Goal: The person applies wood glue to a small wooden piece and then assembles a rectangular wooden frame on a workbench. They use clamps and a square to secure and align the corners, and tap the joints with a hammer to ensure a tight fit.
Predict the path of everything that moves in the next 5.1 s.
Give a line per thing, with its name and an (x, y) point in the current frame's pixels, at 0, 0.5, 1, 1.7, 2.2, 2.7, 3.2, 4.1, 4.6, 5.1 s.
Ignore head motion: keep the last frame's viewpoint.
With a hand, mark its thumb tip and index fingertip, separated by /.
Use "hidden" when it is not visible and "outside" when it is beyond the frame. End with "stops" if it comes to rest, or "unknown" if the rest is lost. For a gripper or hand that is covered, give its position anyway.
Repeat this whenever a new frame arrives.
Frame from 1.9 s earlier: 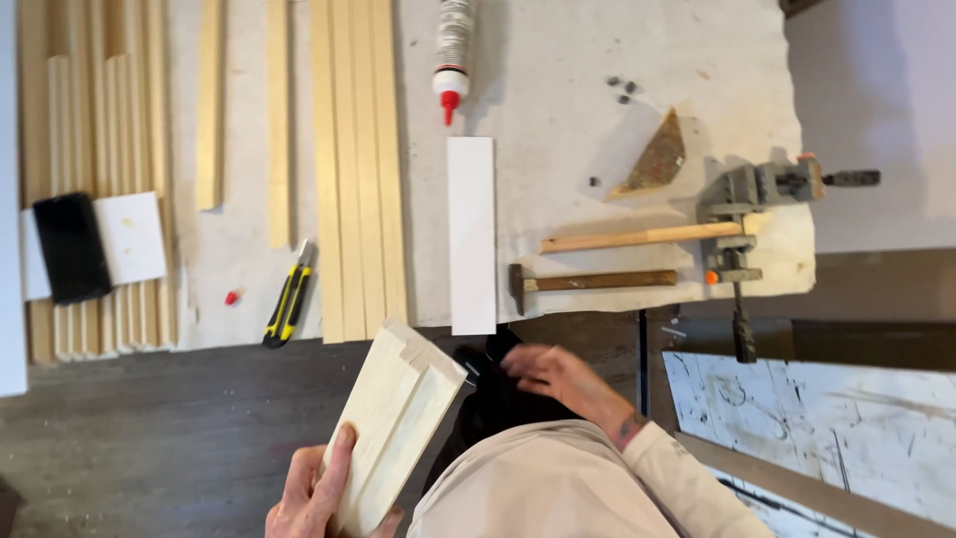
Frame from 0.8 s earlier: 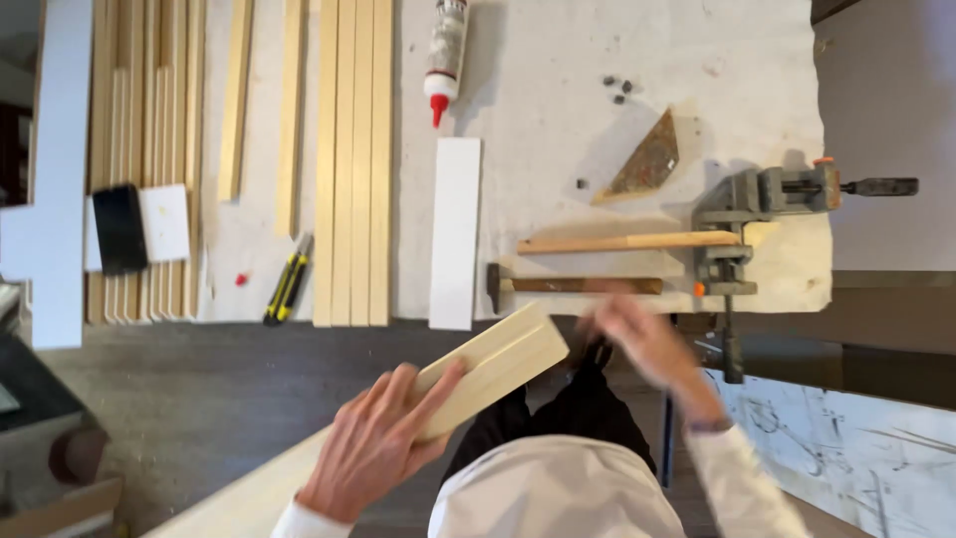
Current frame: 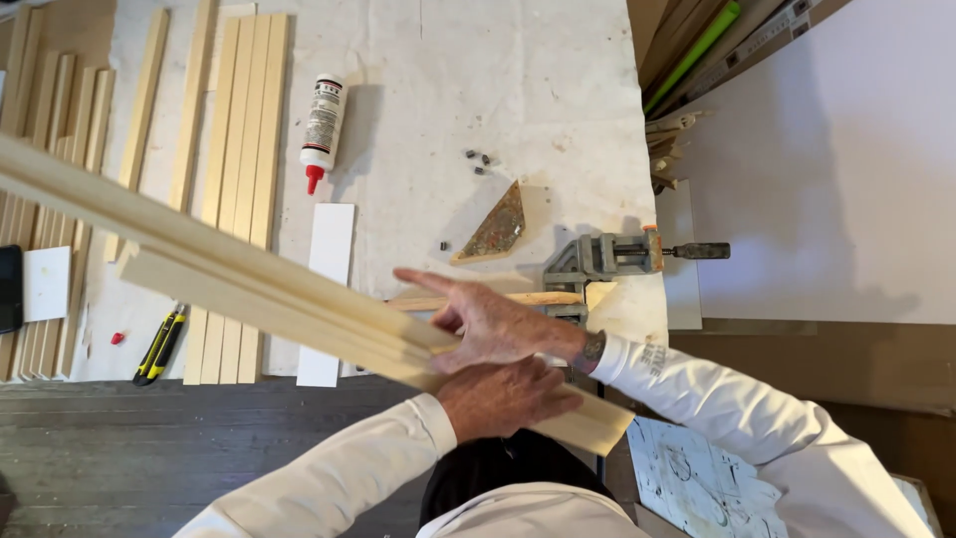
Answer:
long mitered wooden frame strip: (254, 272) (462, 140) (606, 128) (599, 150) (593, 64) (591, 13) (587, 25) (592, 37) (604, 106) (603, 187)
shorter mitered wooden frame strip: (366, 353) (436, 189) (425, 191) (449, 229) (556, 40) (556, 40) (556, 40) (556, 40) (556, 40) (476, 267)
left hand: (536, 400)/(567, 396) (511, 319)/(545, 304) (465, 290)/(478, 271) (474, 309)/(481, 289) (504, 106)/(500, 92) (511, 9)/outside outside (530, 21)/outside (543, 255)/(548, 243) (476, 332)/(498, 299)
right hand: (430, 371)/(398, 271) (511, 223)/(510, 144) (595, 113)/(634, 72) (591, 122)/(625, 78) (588, 104)/(626, 58) (586, 105)/(632, 75) (584, 104)/(624, 79) (582, 116)/(618, 95) (615, 166)/(638, 152) (605, 203)/(625, 171)

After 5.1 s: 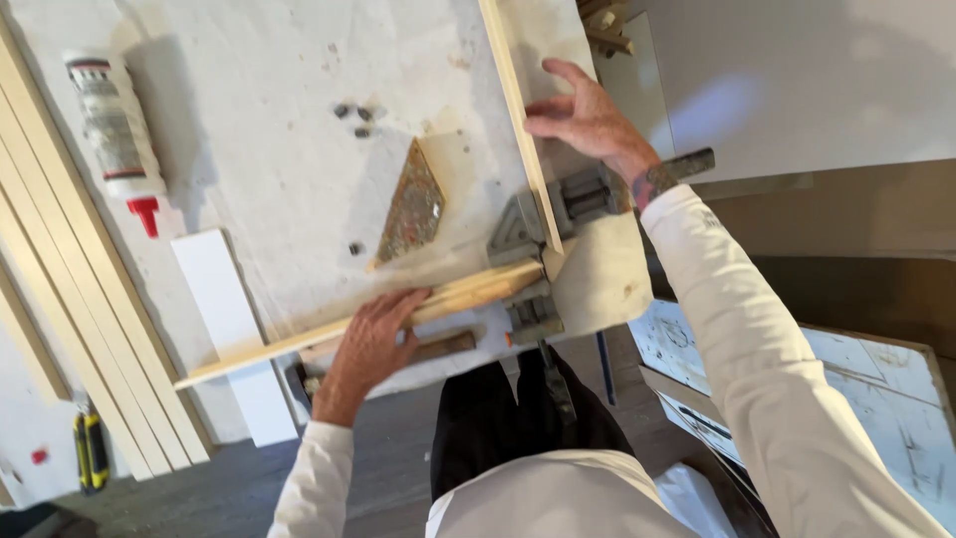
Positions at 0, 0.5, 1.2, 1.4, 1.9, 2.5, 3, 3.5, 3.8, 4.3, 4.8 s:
long mitered wooden frame strip: (517, 112) (513, 112) (503, 81) (501, 78) (500, 92) (510, 92) (510, 99) (508, 109) stops
paint-stained triangular square block: (412, 209) (412, 209) (412, 209) (412, 209) (419, 200) (514, 217) stops
scrap wood spacer stick: (445, 306) (445, 306) (445, 306) (445, 306) (445, 306) (445, 306) (445, 306) (428, 314) (428, 311) (491, 283) (486, 286)
left hand: (414, 339)/(428, 292) (409, 330)/(435, 289) (428, 332)/(440, 288) (424, 330)/(445, 294) (397, 222)/(378, 181) (502, 232)/(494, 207) (505, 235)/(496, 211) (415, 326)/(413, 308) (410, 327)/(415, 315) (473, 312)/(495, 293) (499, 282)/(506, 281)
right hand: (526, 132)/(544, 66) (525, 132)/(543, 69) (519, 142)/(525, 63) (521, 145)/(530, 65) (519, 141)/(527, 67) (527, 133)/(535, 71) (524, 132)/(535, 72) (610, 236)/(625, 206) (554, 385)/(572, 351) (541, 402)/(560, 383) (544, 404)/(563, 382)

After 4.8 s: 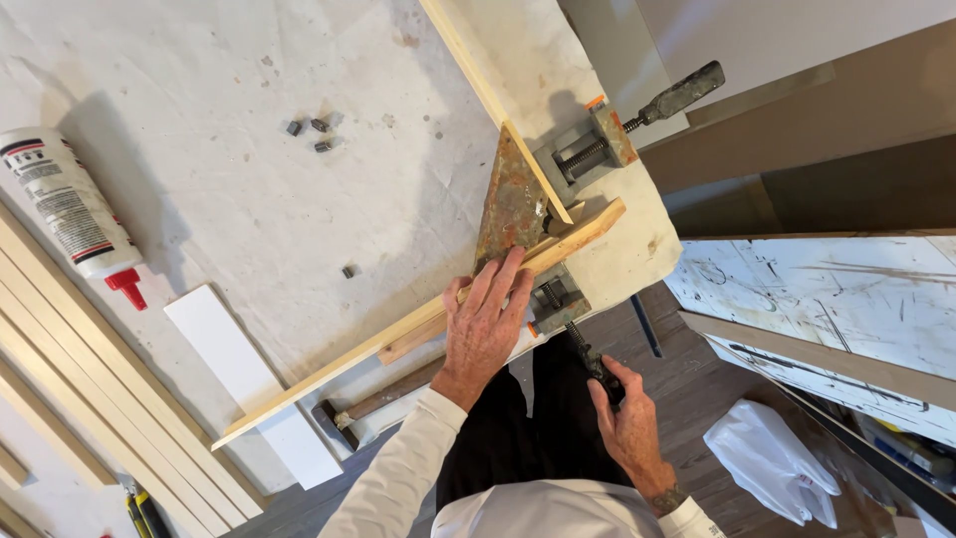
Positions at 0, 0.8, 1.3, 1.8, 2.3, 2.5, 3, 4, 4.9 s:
paint-stained triangular square block: (512, 202) (512, 202) (512, 202) (512, 202) (512, 202) (512, 202) (523, 175) (510, 163) (514, 158)
gray metal corner clamp with screw handles: (554, 221) (560, 225) (561, 220) (559, 219) (568, 209) (573, 211) (566, 199) stops
left hand: (518, 278)/(526, 275) (525, 272)/(526, 276) (528, 271)/(529, 270) (530, 273)/(529, 273) (533, 273)/(532, 266) (535, 277)/(534, 271) (559, 266)/(530, 197) (552, 268)/(549, 183) (560, 266)/(546, 190)
right hand: (595, 388)/(610, 359) (611, 376)/(592, 369) (598, 390)/(607, 371) (597, 375)/(581, 372) (563, 359)/(600, 370) (570, 367)/(583, 376) (467, 27)/(464, 18) (460, 45)/(454, 31) (686, 113)/(676, 87)

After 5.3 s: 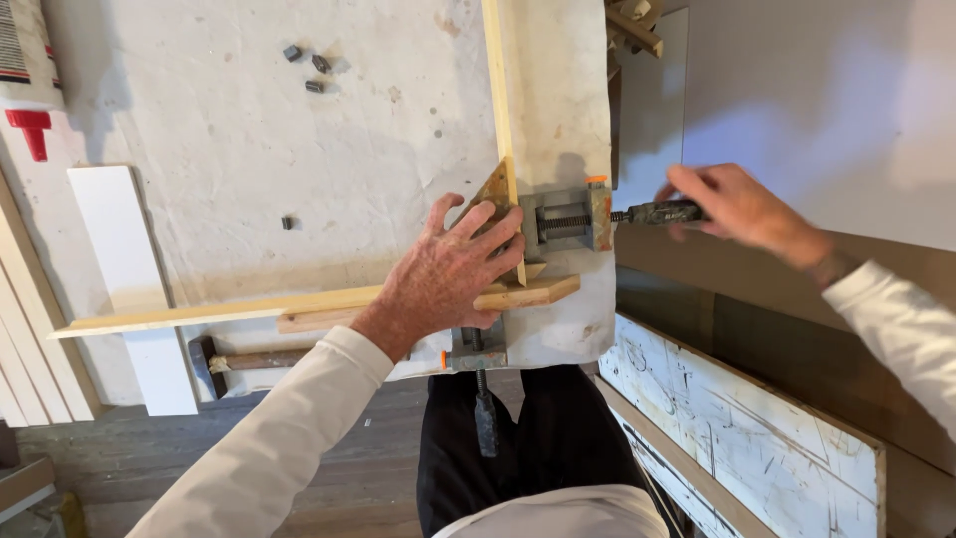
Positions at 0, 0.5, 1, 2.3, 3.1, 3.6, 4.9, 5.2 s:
long mitered wooden frame strip: (502, 127) (504, 124) (506, 124) (506, 90) (491, 51) stops
paint-stained triangular square block: (497, 191) (498, 186) (496, 190) (489, 188) (493, 189) (481, 240) stops
gray metal corner clamp with screw handles: (532, 247) (533, 241) (536, 241) (540, 232) (545, 232) (545, 240) (533, 256) (533, 256)
left hand: (492, 309)/(514, 236) (491, 306)/(513, 237) (493, 308)/(511, 237) (485, 302)/(515, 238) (486, 308)/(514, 243) outside outside (368, 285)/(376, 253)
right hand: (667, 190)/(669, 202) (682, 188)/(675, 227) (677, 221)/(673, 190) (636, 220)/(654, 202) (646, 227)/(669, 230) (636, 225)/(646, 207) (643, 278)/(662, 234) (544, 408)/(526, 427)

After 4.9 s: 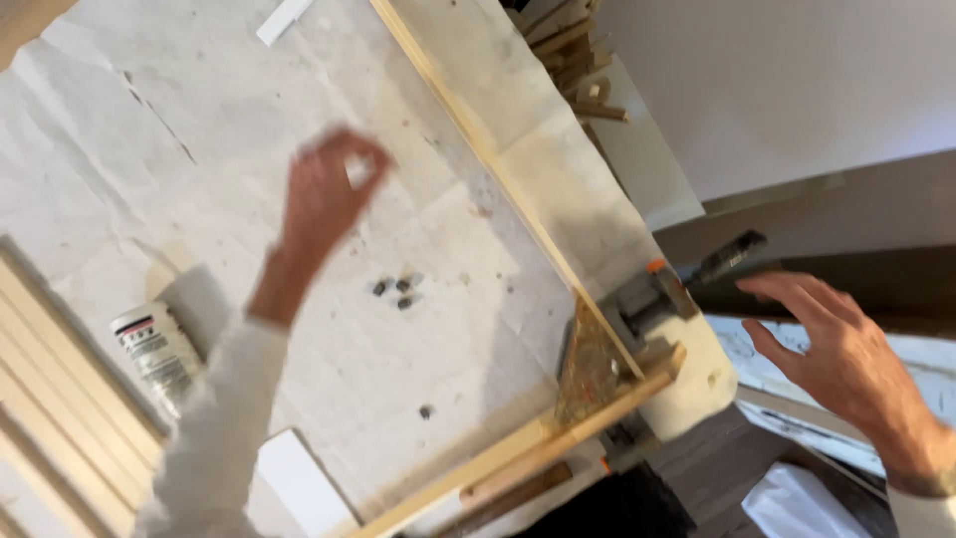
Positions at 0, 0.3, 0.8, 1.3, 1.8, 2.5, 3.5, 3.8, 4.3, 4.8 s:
scrap wood spacer stick: (575, 433) (575, 433) (577, 422) (576, 413) (574, 415) (582, 430) (570, 451) stops
left hand: (384, 157)/(380, 166) (523, 449)/(512, 416) (560, 456)/(545, 413) (558, 451)/(541, 408) (553, 450)/(538, 406) (524, 444)/(523, 407) (532, 445)/(527, 414) stops
right hand: (744, 336)/(737, 291) (713, 476)/(705, 499) (646, 469)/(644, 500) (642, 472)/(658, 502) (653, 488)/(660, 469) (594, 440)/(675, 368) (602, 433)/(632, 398) stops

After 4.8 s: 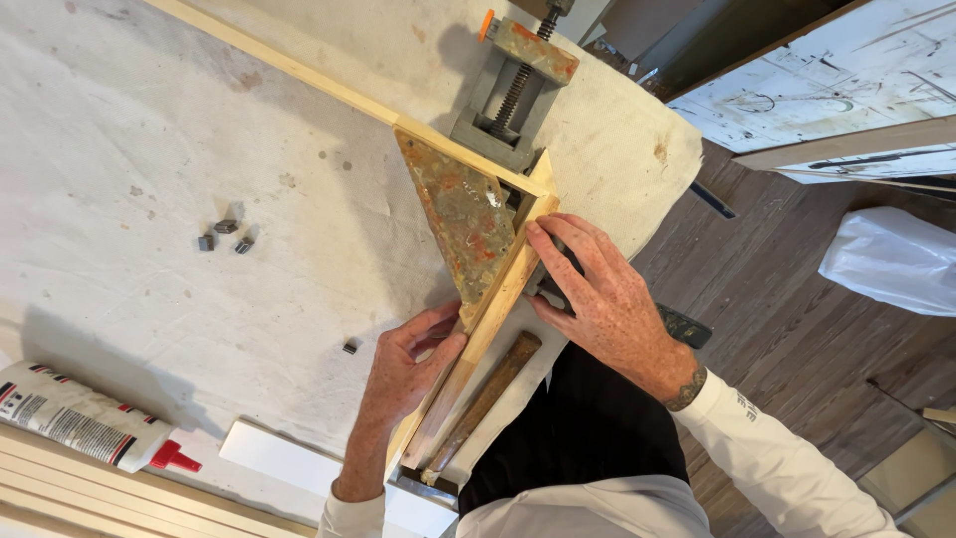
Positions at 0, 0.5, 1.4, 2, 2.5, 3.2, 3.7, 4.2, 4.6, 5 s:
shorter mitered wooden frame strip: (438, 377) (439, 376) (443, 365) (442, 372) (470, 350) (478, 354) (472, 355) (464, 355) (458, 359) (452, 354)
paint-stained triangular square block: (465, 211) (465, 211) (465, 211) (421, 168) (429, 180) (436, 177) (436, 184) (428, 180) stops
scrap wood spacer stick: (484, 330) (482, 332) (485, 331) (477, 344) (497, 327) (504, 328) (501, 331) (495, 327) (492, 331) (485, 329)
gray metal corner clamp with screw handles: (511, 175) (511, 175) (511, 175) (511, 175) (511, 175) (511, 175) (511, 175) (505, 194) (511, 196) (514, 194)
left hand: (466, 337)/(462, 303) (465, 338)/(462, 305) (468, 333)/(454, 294) (529, 278)/(540, 199) (512, 266)/(547, 187) (528, 262)/(551, 197) (525, 264)/(549, 198) stops
right hand: (529, 286)/(523, 227) (528, 286)/(520, 230) (531, 284)/(524, 227) (529, 285)/(527, 227) (537, 282)/(536, 224) (541, 285)/(540, 229) (624, 338)/(652, 278) (673, 308)/(643, 327) (639, 334)/(648, 308) (612, 330)/(651, 343)

